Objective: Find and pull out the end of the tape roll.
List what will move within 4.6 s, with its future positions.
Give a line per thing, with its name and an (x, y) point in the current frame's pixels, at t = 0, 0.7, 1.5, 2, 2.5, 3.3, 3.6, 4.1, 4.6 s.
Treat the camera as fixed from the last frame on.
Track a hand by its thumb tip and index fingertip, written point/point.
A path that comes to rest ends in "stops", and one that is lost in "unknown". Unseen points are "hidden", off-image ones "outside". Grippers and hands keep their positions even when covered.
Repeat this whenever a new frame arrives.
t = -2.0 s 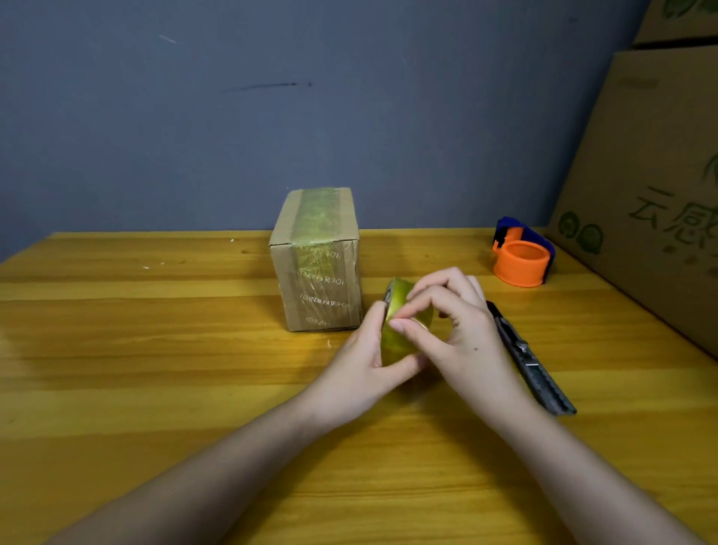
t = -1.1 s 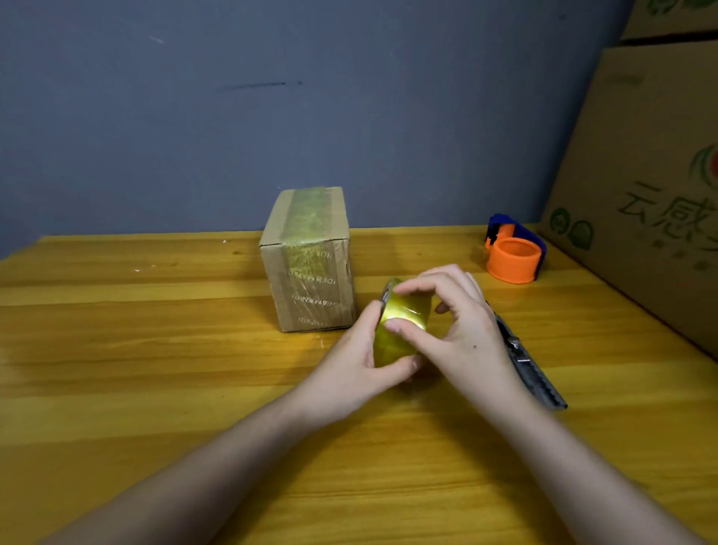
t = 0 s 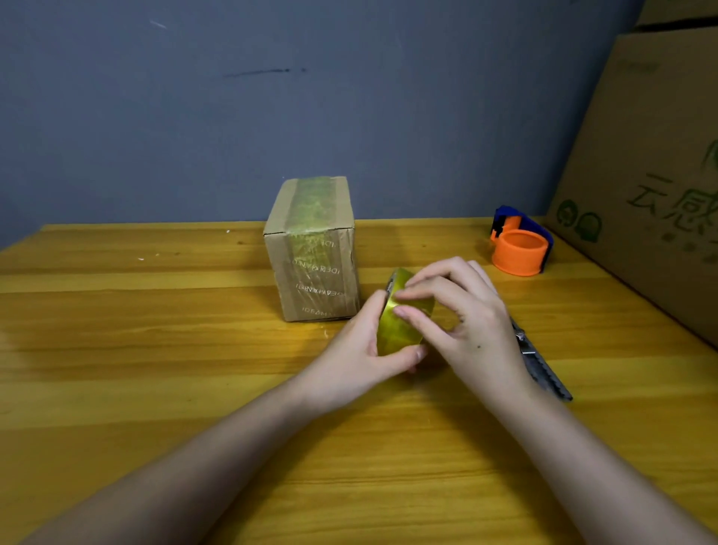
left hand: (431, 345)/(420, 306) (433, 357)/(420, 323) (423, 363)/(415, 324) (421, 355)/(413, 315) (422, 357)/(413, 317) (417, 350)/(406, 318) (411, 347)/(395, 321) (418, 344)/(419, 307) (431, 327)/(417, 322)
right hand: (398, 302)/(399, 291) (404, 303)/(410, 294) (414, 303)/(418, 300) (406, 309)/(404, 294) (410, 300)/(409, 300) (408, 299)/(425, 299) (410, 315)/(422, 318) (404, 304)/(404, 269) (425, 292)/(438, 289)

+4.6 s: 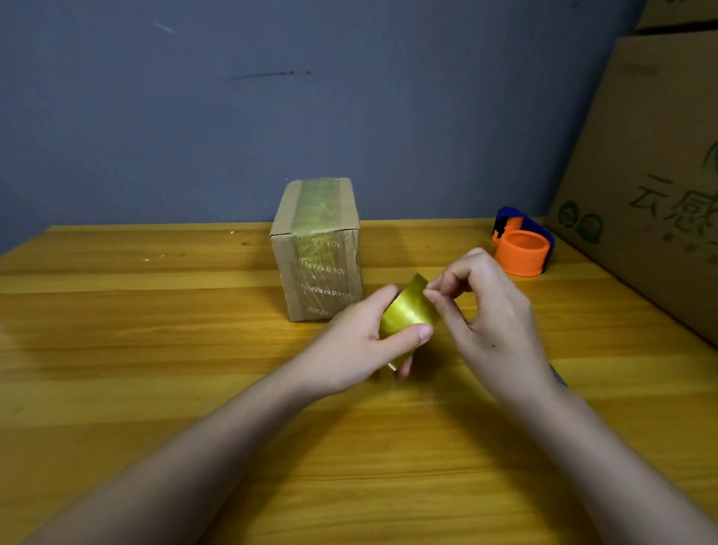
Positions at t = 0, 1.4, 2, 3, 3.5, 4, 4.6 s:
roll of yellowish clear packing tape: (405, 318) (400, 316) (413, 317) (408, 312) (396, 327) (393, 331) (394, 358)
left hand: (437, 326)/(422, 321) (429, 329)/(412, 326) (439, 322)/(423, 320) (439, 321)/(435, 303) (427, 288)/(418, 315) (427, 306)/(410, 322) (424, 301)/(421, 326)
right hand: (430, 292)/(443, 288) (423, 290)/(435, 295) (442, 289)/(458, 302) (465, 221)/(491, 248) (466, 184)/(490, 221) (487, 171)/(519, 203) (457, 160)/(482, 187)

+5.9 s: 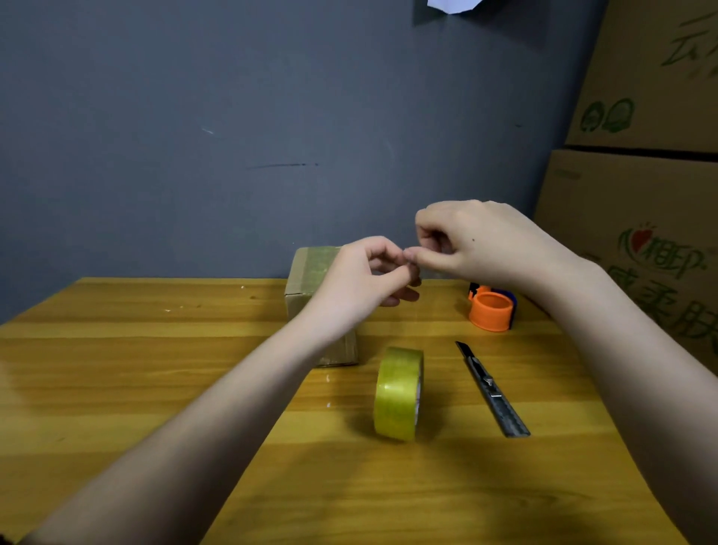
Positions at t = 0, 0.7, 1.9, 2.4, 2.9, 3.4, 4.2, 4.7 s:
left hand: (417, 265)/(413, 268) (409, 255)/(408, 264) (398, 249)/(393, 263) (400, 256)/(394, 266) (399, 259)/(388, 269) (397, 260)/(387, 262) (407, 265)/(410, 268) (405, 261)/(410, 268)
right hand: (403, 247)/(432, 247) (427, 272)/(442, 256) (422, 274)/(420, 259) (423, 273)/(419, 268) (424, 274)/(421, 270) (427, 274)/(424, 272) (428, 270)/(424, 266) (422, 270)/(417, 269)

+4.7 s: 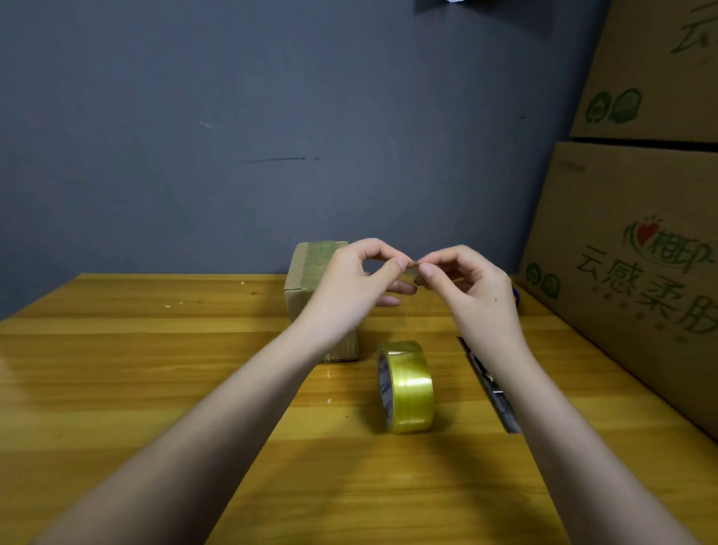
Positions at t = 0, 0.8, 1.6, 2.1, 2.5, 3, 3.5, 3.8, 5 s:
roll of yellowish clear packing tape: (405, 388) (407, 385) (400, 380) (395, 370) (391, 358) (394, 358) (394, 361) (393, 361) (385, 371)
left hand: (406, 255)/(411, 263) (408, 251)/(394, 266) (412, 351)/(418, 360) (413, 357)/(419, 359) (404, 358)/(401, 375) (408, 365)/(408, 376) (410, 373)/(405, 387) (408, 370)/(405, 382) (417, 405)/(377, 404)
right hand: (424, 264)/(418, 263) (426, 264)/(424, 265) (432, 254)/(428, 257) (444, 262)/(440, 264) (427, 287)/(425, 293) (411, 306)/(407, 314) (401, 324)/(394, 331) (396, 330)/(384, 334) (391, 315)/(363, 335)

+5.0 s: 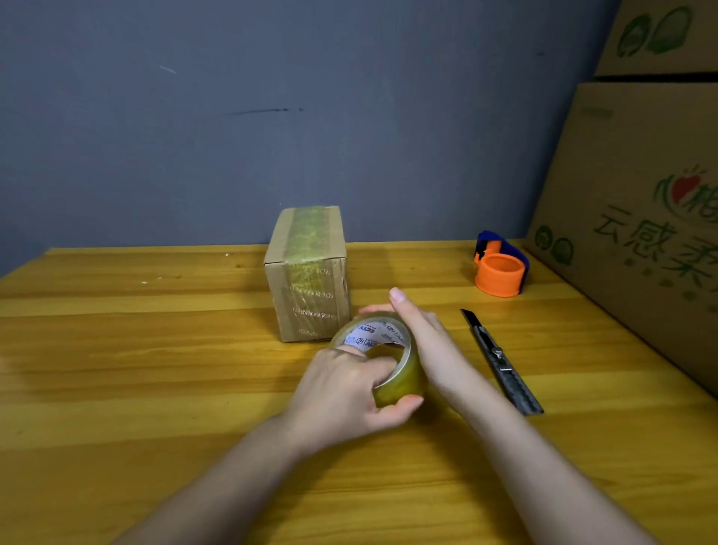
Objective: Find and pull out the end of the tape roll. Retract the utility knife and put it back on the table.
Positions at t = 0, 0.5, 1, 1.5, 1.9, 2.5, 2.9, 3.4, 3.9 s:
roll of yellowish clear packing tape: (379, 357) (389, 353) (412, 325) (423, 295) (434, 262) (433, 272) (436, 272) (436, 279) (436, 279)
black and silver utility knife: (500, 362) (500, 362) (500, 362) (500, 362) (500, 362) (500, 362) (500, 362) (498, 362) (479, 314)
left hand: (417, 392)/(371, 391) (438, 387)/(403, 367) (453, 342)/(434, 312) (449, 325)/(436, 296) (448, 281)/(448, 259) (443, 293)/(444, 271) (454, 297)/(455, 279) (488, 356)/(473, 328) (477, 327)/(467, 281)
right hand: (386, 290)/(355, 313) (406, 286)/(374, 314) (429, 266)/(406, 284) (440, 269)/(417, 260) (449, 255)/(452, 239) (452, 271)/(450, 252) (464, 268)/(459, 258) (488, 345)/(509, 338) (471, 309)/(476, 319)

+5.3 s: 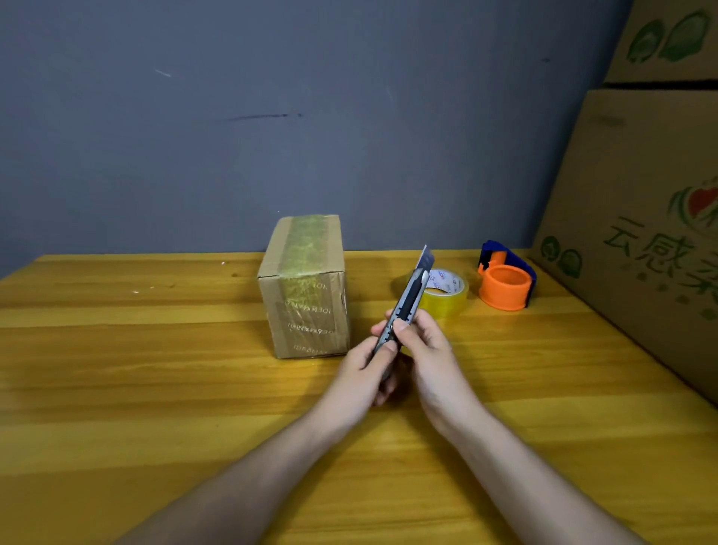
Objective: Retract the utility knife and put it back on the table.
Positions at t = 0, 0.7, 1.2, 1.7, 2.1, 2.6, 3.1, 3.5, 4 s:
black and silver utility knife: (404, 309) (405, 316) (399, 321) (392, 328) (390, 325) (393, 323) (391, 308) (394, 299) (388, 307)
left hand: (393, 340)/(399, 355) (397, 341)/(406, 356) (400, 352)/(417, 349) (398, 370)/(417, 364) (398, 376)/(418, 356) (400, 359)/(413, 343) (404, 359)/(384, 326) (403, 324)/(402, 323) (376, 324)/(381, 328)
right hand: (394, 318)/(384, 318) (395, 322)/(385, 327) (387, 327)/(388, 327) (380, 339)/(378, 320) (377, 347)/(375, 319) (393, 331)/(380, 316) (397, 313)/(398, 293) (401, 299)/(394, 296) (390, 313)/(390, 318)

